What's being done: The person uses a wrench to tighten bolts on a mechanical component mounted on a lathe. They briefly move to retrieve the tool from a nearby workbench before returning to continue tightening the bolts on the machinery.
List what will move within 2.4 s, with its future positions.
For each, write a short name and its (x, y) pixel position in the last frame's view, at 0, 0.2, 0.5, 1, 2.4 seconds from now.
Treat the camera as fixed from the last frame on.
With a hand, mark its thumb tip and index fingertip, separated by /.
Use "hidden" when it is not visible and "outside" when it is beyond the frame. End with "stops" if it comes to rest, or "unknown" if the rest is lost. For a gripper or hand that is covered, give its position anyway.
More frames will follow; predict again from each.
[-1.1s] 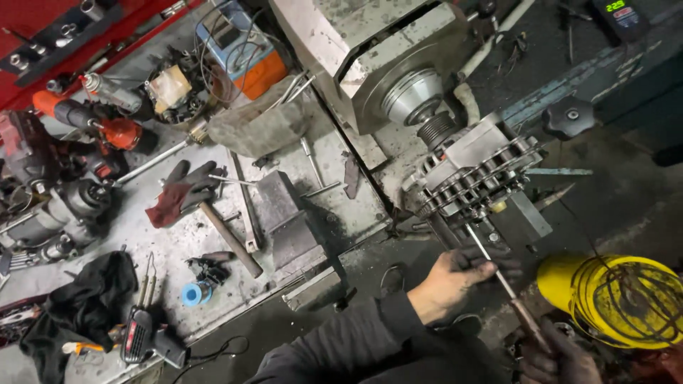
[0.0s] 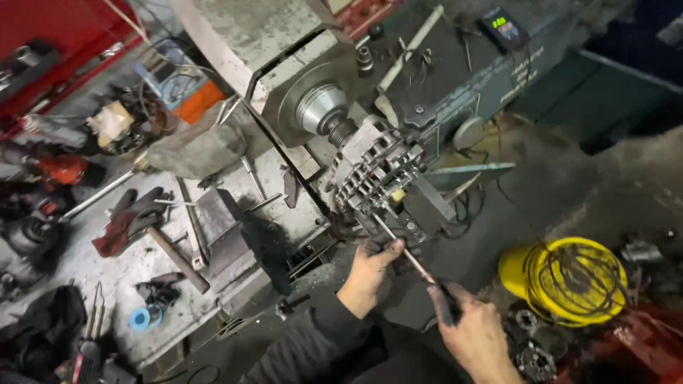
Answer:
long nut driver wrench with brown handle: (417, 266) (443, 266) (443, 251) (440, 242) (451, 240)
left hand: (401, 244)/(402, 240) (425, 242)/(424, 236) (426, 228)/(425, 227) (429, 219)/(429, 212) (430, 209)/(428, 211)
right hand: (435, 293)/(446, 288) (454, 293)/(465, 289) (455, 278)/(468, 272) (454, 270)/(469, 266) (484, 252)/(480, 260)

